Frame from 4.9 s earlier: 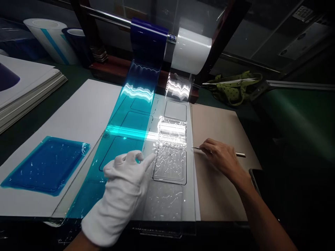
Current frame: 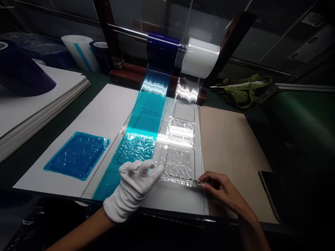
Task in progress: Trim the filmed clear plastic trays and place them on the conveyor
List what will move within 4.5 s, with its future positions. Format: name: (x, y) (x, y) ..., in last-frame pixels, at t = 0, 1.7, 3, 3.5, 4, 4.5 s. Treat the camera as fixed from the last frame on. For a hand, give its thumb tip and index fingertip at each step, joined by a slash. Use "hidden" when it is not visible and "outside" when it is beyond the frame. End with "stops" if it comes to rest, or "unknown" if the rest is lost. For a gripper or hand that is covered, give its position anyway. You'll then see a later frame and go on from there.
slim metal craft knife: (209, 184) (171, 184) hidden hidden hidden (144, 127)
filmed clear plastic tray: (180, 165) (112, 185) (97, 191) (58, 154) (47, 147) (47, 147)
right hand: (201, 183)/(199, 185) (170, 183)/(163, 176) unknown

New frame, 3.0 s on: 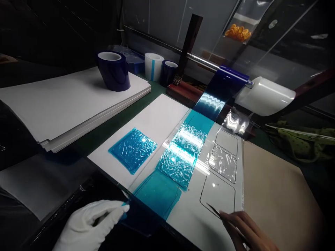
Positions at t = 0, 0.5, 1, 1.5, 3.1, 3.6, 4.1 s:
slim metal craft knife: hidden hidden hidden (192, 144) hidden hidden (228, 212)
filmed clear plastic tray: (177, 166) (177, 166) (177, 166) (177, 166) (180, 195) (133, 148) (136, 149)
filmed clear plastic tray: (156, 195) (132, 147) (139, 142) (139, 142) (139, 142) hidden hidden
left hand: (123, 202)/(122, 203) (118, 138)/(118, 141) (144, 145)/(141, 138) (172, 147)/(171, 145) (165, 189)/(153, 167) (129, 131)/(126, 131) (136, 130)/(130, 122)

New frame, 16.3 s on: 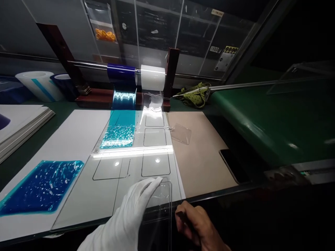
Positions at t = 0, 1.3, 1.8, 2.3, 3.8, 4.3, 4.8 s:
slim metal craft knife: hidden (211, 230) (212, 171) (204, 163) stops
bare clear plastic tray: (154, 216) (184, 221) (169, 215) (152, 202) (154, 163) stops
bare clear plastic tray: (181, 134) (181, 134) (181, 134) (181, 134) (181, 134) (182, 129) (170, 151)
curly clear plastic sprue: (169, 128) (169, 128) (169, 128) (169, 128) (169, 128) (170, 128) (184, 141)
left hand: (152, 210)/(159, 177) (180, 211)/(198, 179) (174, 231)/(167, 170) (111, 183)/(176, 187) unknown

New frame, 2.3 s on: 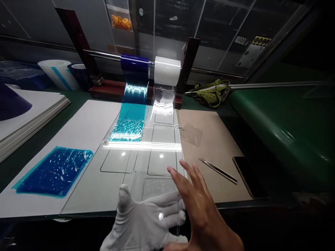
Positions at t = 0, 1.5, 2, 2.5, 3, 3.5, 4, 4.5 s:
bare clear plastic tray: (157, 206) (161, 161) stops
bare clear plastic tray: (192, 134) (192, 134) (193, 129) (180, 152) (178, 186) (170, 183) (169, 183) (191, 191)
curly clear plastic sprue: (179, 127) (179, 127) (180, 127) (197, 144) (210, 187) (197, 179) (198, 181) (209, 192)
right hand: (163, 238)/(174, 172) (163, 169)/(162, 140) (179, 124)/(185, 120) (205, 137)/(201, 139) (252, 182)/(223, 170) (201, 177)/(197, 187) (199, 178)/(193, 187) (209, 174)/(201, 193)

